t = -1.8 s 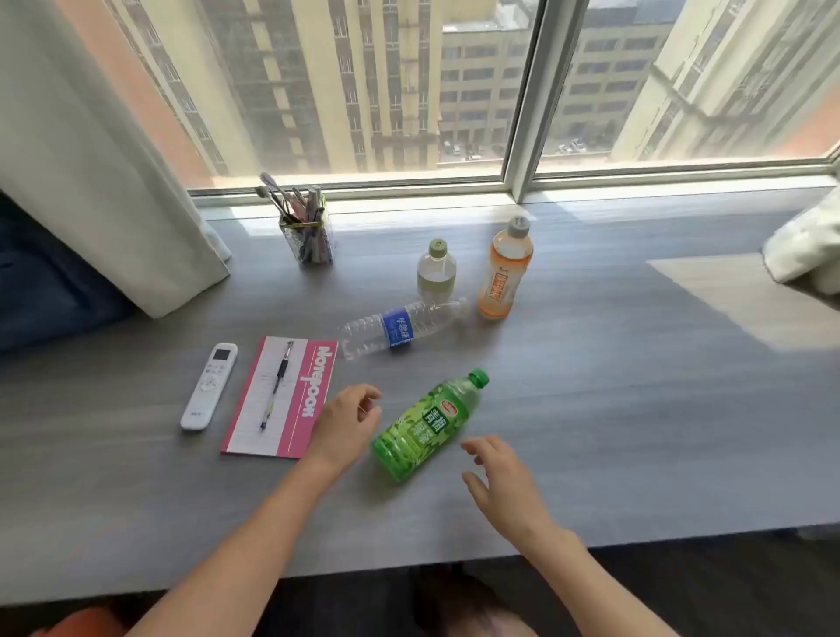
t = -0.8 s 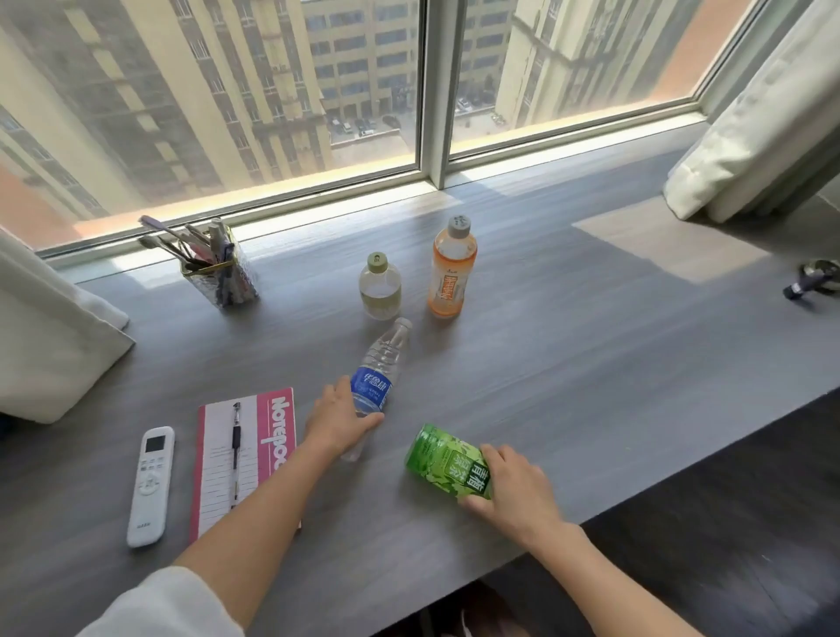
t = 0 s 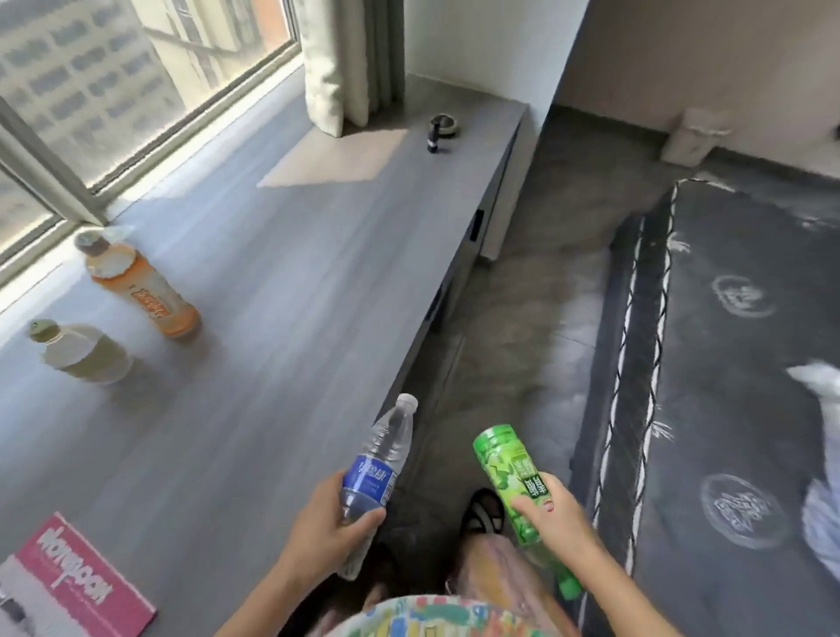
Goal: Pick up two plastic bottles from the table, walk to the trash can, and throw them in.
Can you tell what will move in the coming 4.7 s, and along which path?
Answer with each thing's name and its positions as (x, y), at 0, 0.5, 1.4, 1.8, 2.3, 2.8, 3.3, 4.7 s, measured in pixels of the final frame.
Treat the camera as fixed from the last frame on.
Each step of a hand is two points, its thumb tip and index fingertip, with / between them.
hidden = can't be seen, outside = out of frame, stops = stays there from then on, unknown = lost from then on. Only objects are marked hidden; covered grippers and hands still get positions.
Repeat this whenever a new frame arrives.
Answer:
clear water bottle with blue label: (371, 479) (560, 400) (531, 266) (600, 187) (602, 143) (602, 101) (673, 51) (739, 50)
bright green plastic bottle: (524, 499) (670, 522) (668, 289) (695, 266) (703, 173) (700, 107) (725, 110) (784, 71)
left hand: (383, 510)/(364, 478) (564, 423)/(534, 393) (532, 284)/(510, 279) (601, 199)/(581, 196) (604, 155)/(584, 154) (605, 112)/(588, 113) (672, 60)/(662, 62) (739, 58)/(735, 56)
right hand: (512, 501)/(520, 487) (655, 524)/(669, 522) (656, 287)/(667, 298) (680, 260)/(694, 277) (692, 173)/(697, 189) (690, 109)/(697, 121) (717, 110)/(726, 126) (775, 76)/(781, 86)

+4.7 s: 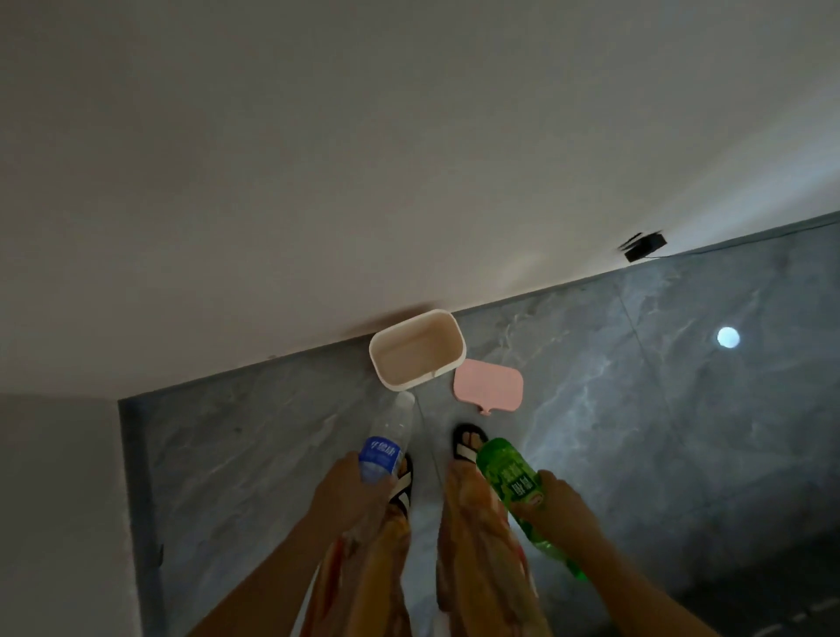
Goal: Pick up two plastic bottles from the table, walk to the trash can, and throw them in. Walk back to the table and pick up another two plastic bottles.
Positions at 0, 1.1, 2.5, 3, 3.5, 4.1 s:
clear water bottle with blue label: (381, 454) (411, 359) (415, 359) (415, 359) hidden hidden
bright green plastic bottle: (524, 496) (428, 342) (424, 340) (424, 340) hidden hidden
left hand: (396, 478)/(380, 475) (403, 344)/(406, 353) (390, 483)/(399, 481) outside/(352, 623) outside outside
right hand: (508, 507)/(532, 490) (425, 329)/(433, 338) (470, 414)/(480, 431) (469, 437)/(481, 448) (417, 516)/(426, 530) outside

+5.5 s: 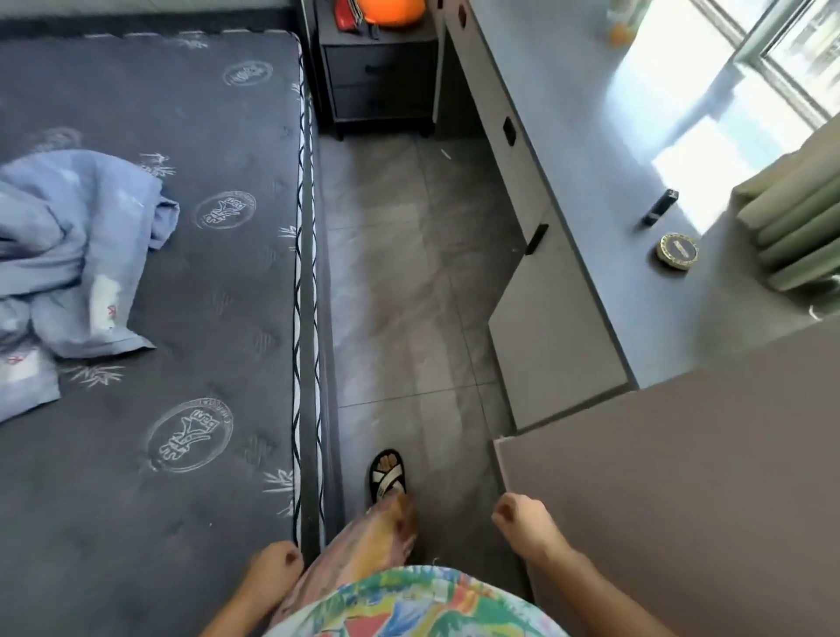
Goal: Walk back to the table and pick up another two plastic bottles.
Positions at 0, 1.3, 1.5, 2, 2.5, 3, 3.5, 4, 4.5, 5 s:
orange-labelled plastic bottle: (626, 18) (626, 18) (626, 18) (626, 18) (626, 18) (626, 18) (642, 16) (624, 15) (596, 20) (556, 3)
left hand: (296, 565)/(298, 575) (325, 184)/(327, 174) (312, 134)/(313, 124) (381, 52)/(381, 59) (429, 8)/(430, 7) outside outside outside (614, 0)/outside outside
right hand: (497, 516)/(498, 525) (447, 147)/(444, 155) (442, 126)/(439, 134) (448, 103)/(445, 116) (480, 17)/(476, 26) (550, 7)/(553, 13) (624, 1)/(649, 23) (611, 1)/(616, 18) (590, 5)/(590, 22) outside/(552, 8)

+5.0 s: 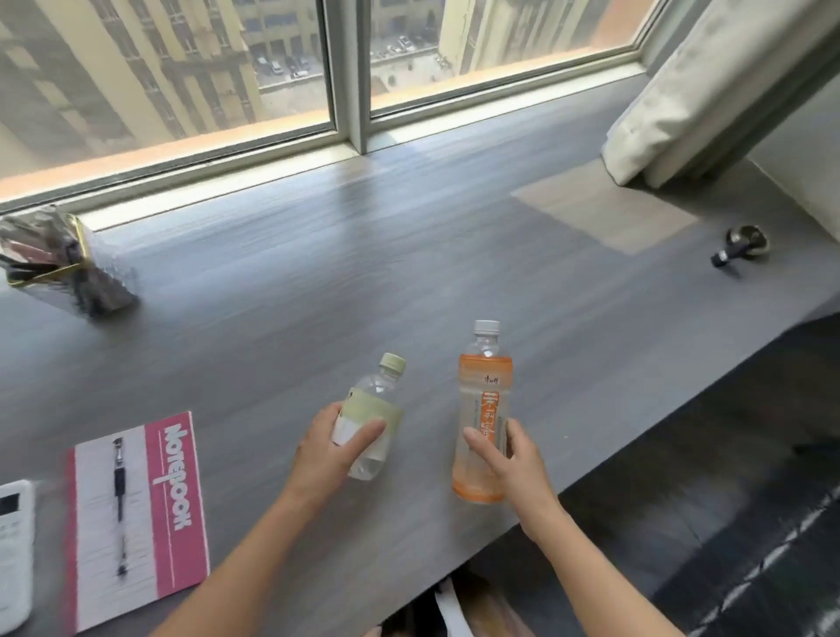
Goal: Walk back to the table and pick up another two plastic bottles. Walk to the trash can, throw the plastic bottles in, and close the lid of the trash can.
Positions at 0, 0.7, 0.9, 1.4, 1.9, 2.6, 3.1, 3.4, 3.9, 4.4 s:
orange-labelled plastic bottle: (483, 415) outside outside outside outside outside outside outside outside outside
small bottle with pale green label: (369, 419) (658, 627) outside (695, 546) (834, 453) outside outside outside outside outside
left hand: (382, 424)/(369, 416) outside/(635, 596) outside/(693, 619) (711, 571)/(664, 525) outside/(805, 435) outside outside outside outside outside
right hand: (467, 431)/(473, 423) outside outside outside outside outside outside outside outside outside

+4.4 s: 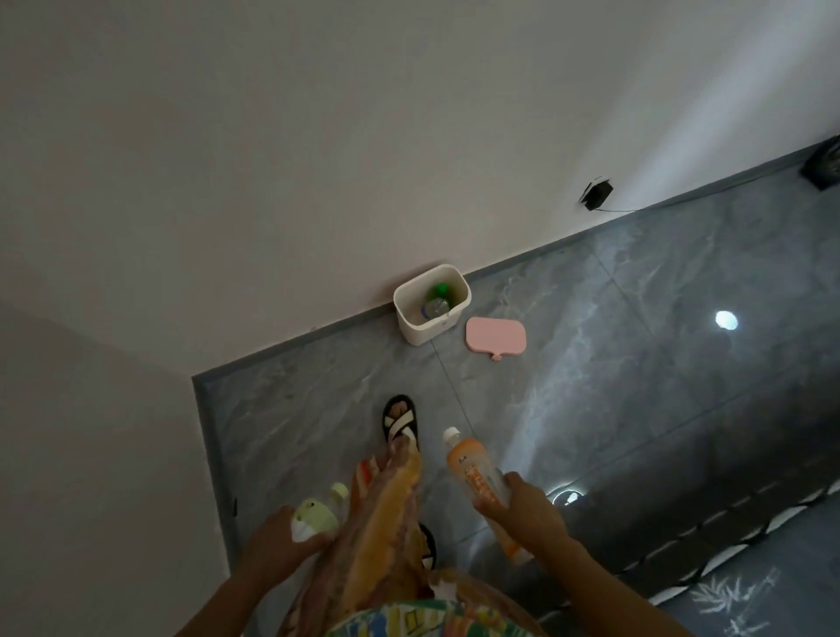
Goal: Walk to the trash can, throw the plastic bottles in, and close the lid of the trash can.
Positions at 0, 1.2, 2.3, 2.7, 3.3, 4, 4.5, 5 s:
orange-labelled plastic bottle: (484, 491) (448, 323) (426, 300) stops
small bottle with pale green label: (314, 520) (410, 317) (414, 303) (424, 293) (427, 298) (431, 293) (425, 312) (425, 315)
left hand: (340, 534)/(314, 524) (419, 305)/(405, 317) (423, 300)/(403, 298) (426, 300)/(418, 282) (426, 290)/(419, 294) (433, 298)/(422, 284) (427, 320)/(415, 302) (422, 314)/(419, 308)
right hand: (470, 500)/(496, 484) (443, 304)/(455, 307) (461, 303)/(471, 293) (456, 314)/(470, 293) (457, 317)/(472, 295) stops

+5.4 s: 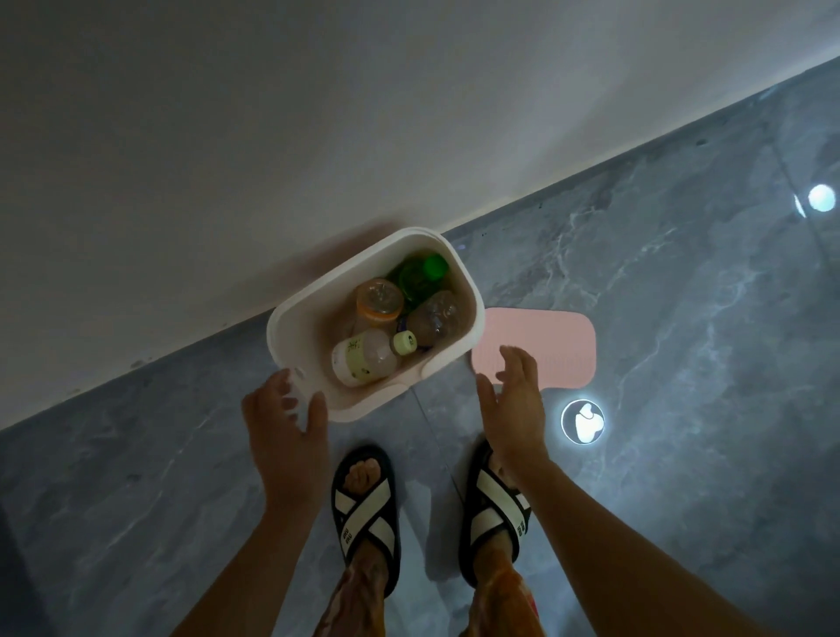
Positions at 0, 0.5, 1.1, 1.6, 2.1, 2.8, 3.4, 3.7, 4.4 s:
pink trash can lid: (537, 347) (537, 347) (523, 360) (556, 330) (391, 327) (353, 330) stops
left hand: (320, 394)/(289, 370) (303, 392)/(300, 373) (305, 391)/(300, 371) (317, 391)/(310, 380) (287, 378)/(313, 391) (298, 388)/(317, 397) stops
right hand: (480, 373)/(503, 344) (511, 408)/(541, 408) (516, 393)/(524, 404) (567, 386)/(556, 383) (430, 400)/(450, 385) (404, 399)/(426, 382) stops

